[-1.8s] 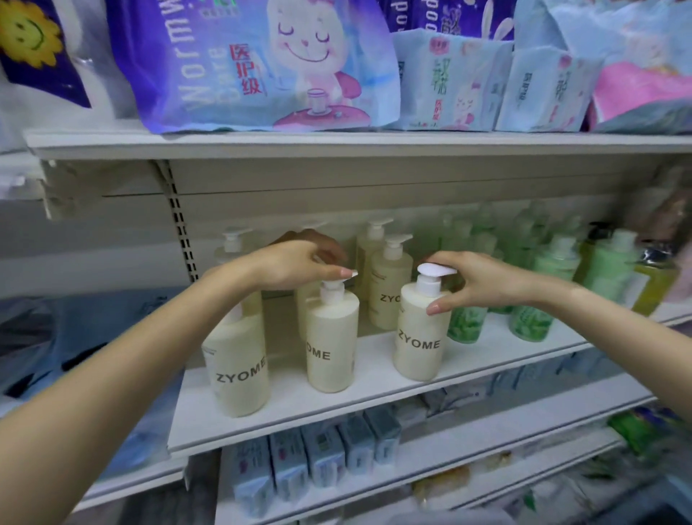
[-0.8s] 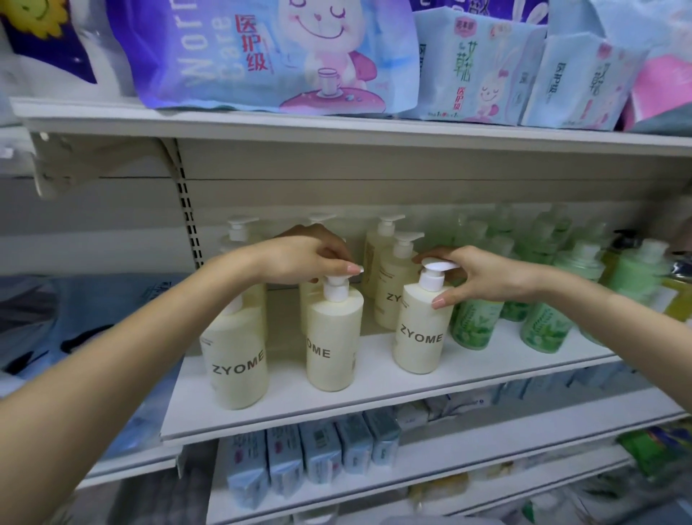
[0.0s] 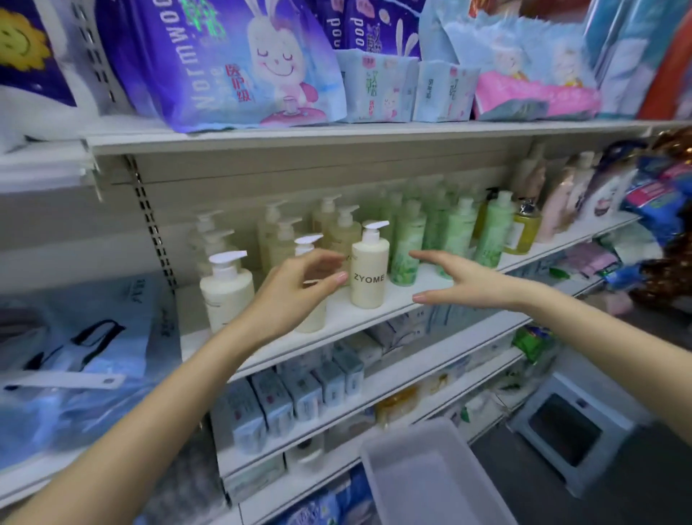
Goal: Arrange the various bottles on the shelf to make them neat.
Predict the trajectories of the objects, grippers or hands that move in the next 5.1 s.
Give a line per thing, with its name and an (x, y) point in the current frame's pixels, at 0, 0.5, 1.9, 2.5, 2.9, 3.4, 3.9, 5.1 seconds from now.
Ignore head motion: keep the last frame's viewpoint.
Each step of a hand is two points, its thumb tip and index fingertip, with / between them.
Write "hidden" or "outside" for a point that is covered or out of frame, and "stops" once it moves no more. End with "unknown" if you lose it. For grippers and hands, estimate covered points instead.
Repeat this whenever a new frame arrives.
left hand: (345, 273)/(349, 259) (406, 316)/(406, 301) (467, 201)/(450, 191) (412, 204)/(393, 207) (392, 214)/(384, 218) (388, 224)/(383, 220) (391, 225)/(384, 220) (366, 182)/(357, 190)
right hand: (411, 297)/(406, 250) (461, 350)/(446, 298) (525, 242)/(496, 210) (427, 224)/(404, 196) (416, 226)/(399, 201) (414, 229)/(398, 204) (422, 233)/(402, 206) (400, 207)/(387, 195)

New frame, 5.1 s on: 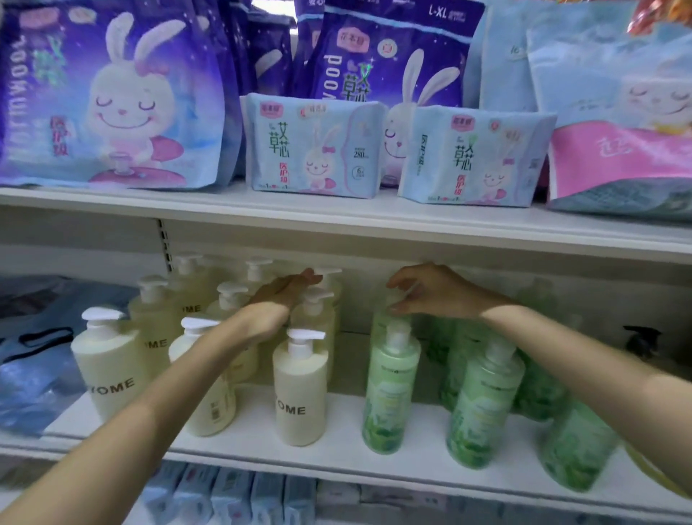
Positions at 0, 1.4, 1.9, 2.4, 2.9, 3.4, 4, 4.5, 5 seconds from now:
left hand: (314, 267)/(328, 272) (328, 262)/(333, 264) (324, 261)/(326, 264) (326, 251)/(321, 251) (319, 267)/(318, 275) (320, 278)/(326, 284) (320, 276)/(334, 284) (312, 271)/(315, 261) (325, 301)/(327, 309)
right hand: (386, 312)/(385, 288) (383, 279)/(384, 275) (384, 279)/(384, 272) (384, 278)/(384, 267) (382, 303)/(382, 291) (383, 307)/(382, 298) (385, 303)/(381, 289) (407, 295)/(407, 288) (369, 371)/(378, 319)

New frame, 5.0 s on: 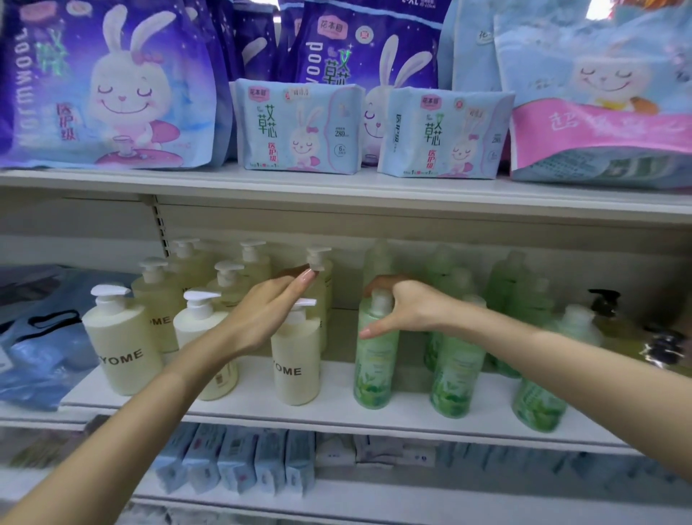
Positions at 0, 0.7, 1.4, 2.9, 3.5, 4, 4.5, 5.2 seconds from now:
green bottle with clear cap: (447, 330) (447, 330) (447, 330) (447, 330) (447, 330) (447, 330) (447, 330) (453, 302)
green bottle with clear cap: (440, 273) (440, 273) (440, 273) (440, 273) (438, 285) (434, 285) stops
left hand: (314, 268)/(317, 280) (305, 291)/(314, 287) (412, 290)/(407, 287) (393, 251)/(390, 242) (395, 245)/(386, 237) (393, 247)/(385, 238) (392, 235)/(384, 230) (393, 249)/(387, 252)
right hand: (356, 333)/(365, 289) (364, 339)/(372, 305) (463, 343)/(455, 303) (439, 254)/(442, 241) (435, 267)/(430, 258) (431, 267)/(427, 258) (446, 243)/(451, 242) (453, 283)/(445, 277)

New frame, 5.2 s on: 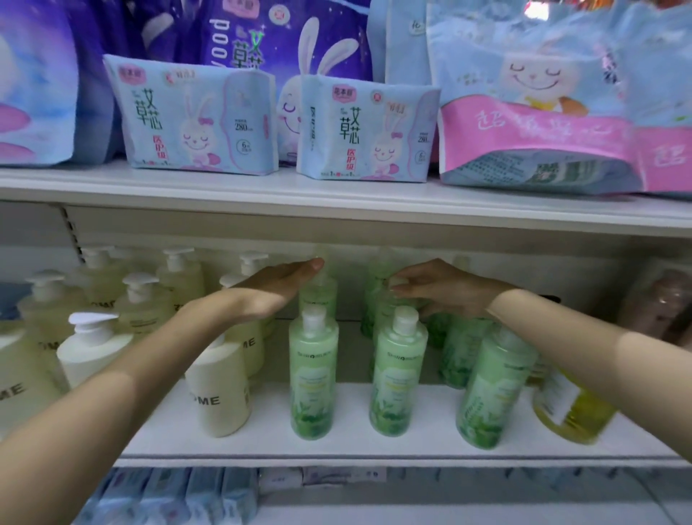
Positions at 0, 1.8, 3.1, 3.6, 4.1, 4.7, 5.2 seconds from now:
green bottle with clear cap: (394, 311) (385, 313) (409, 324) stops
green bottle with clear cap: (440, 323) (440, 323) (440, 323) (440, 323) (440, 323) (492, 284) (480, 283)
left hand: (322, 257)/(322, 258) (322, 263)/(325, 257) (453, 266)/(417, 253) (449, 244)/(417, 235) (433, 262)/(417, 247) (437, 260)/(399, 246) (422, 263)/(402, 251)
right hand: (391, 292)/(384, 285) (384, 284)/(376, 278) (521, 280)/(497, 264) (485, 257)/(471, 245) (469, 264)/(465, 264) (449, 263)/(441, 259) (448, 262)/(439, 258)

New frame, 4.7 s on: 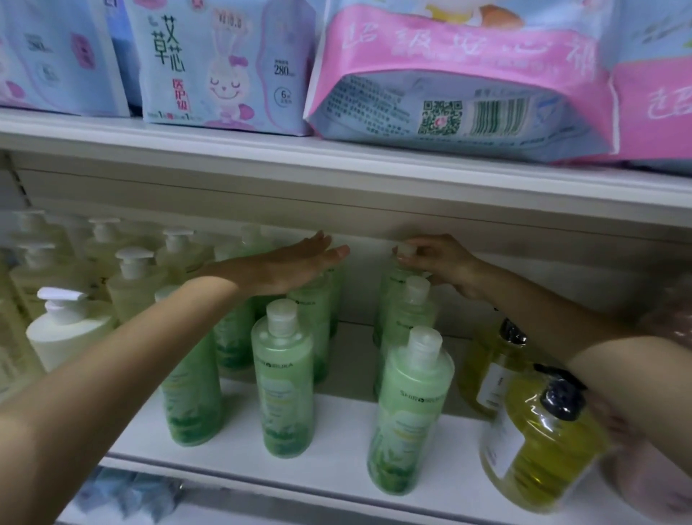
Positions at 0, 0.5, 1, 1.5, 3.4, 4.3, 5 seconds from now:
green bottle with clear cap: (409, 411) (409, 411) (409, 411) (409, 411) (409, 411) (401, 395) (399, 392)
left hand: (354, 248)/(335, 232) (344, 252)/(336, 237) (348, 222)/(347, 210) (335, 253)/(334, 239) (325, 225)/(330, 212) (294, 440)/(276, 388) (296, 442)/(276, 395)
right hand: (397, 258)/(394, 253) (398, 257)/(394, 251) (415, 248)/(417, 237) (405, 300)/(403, 290) (418, 278)/(418, 253) (379, 469)/(401, 418) (377, 464)/(401, 414)

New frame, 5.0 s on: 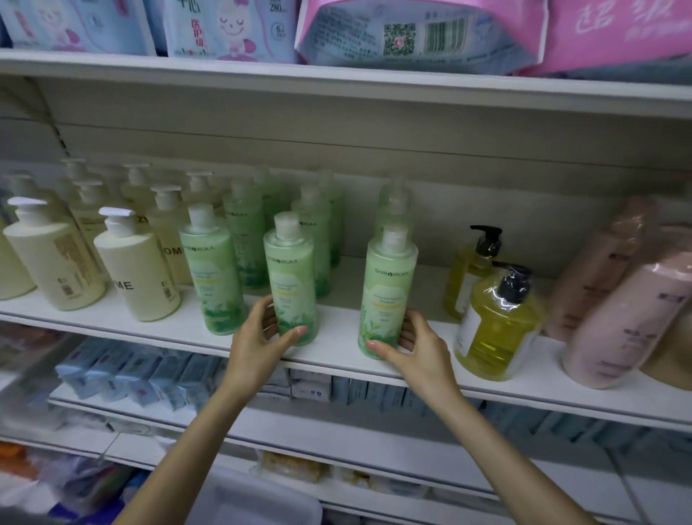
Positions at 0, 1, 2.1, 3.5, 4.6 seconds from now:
yellow bottle with black pump: (472, 278) (472, 278) (485, 265) (489, 257) (505, 258)
left hand: (304, 330)/(287, 298) (510, 316)/(473, 282) (476, 228)/(492, 226) (465, 214)/(480, 212) (472, 327)/(464, 305)
right hand: (367, 345)/(388, 312) (600, 333)/(607, 296) (503, 230)/(487, 231) (508, 222)/(500, 229) (477, 356)/(512, 322)

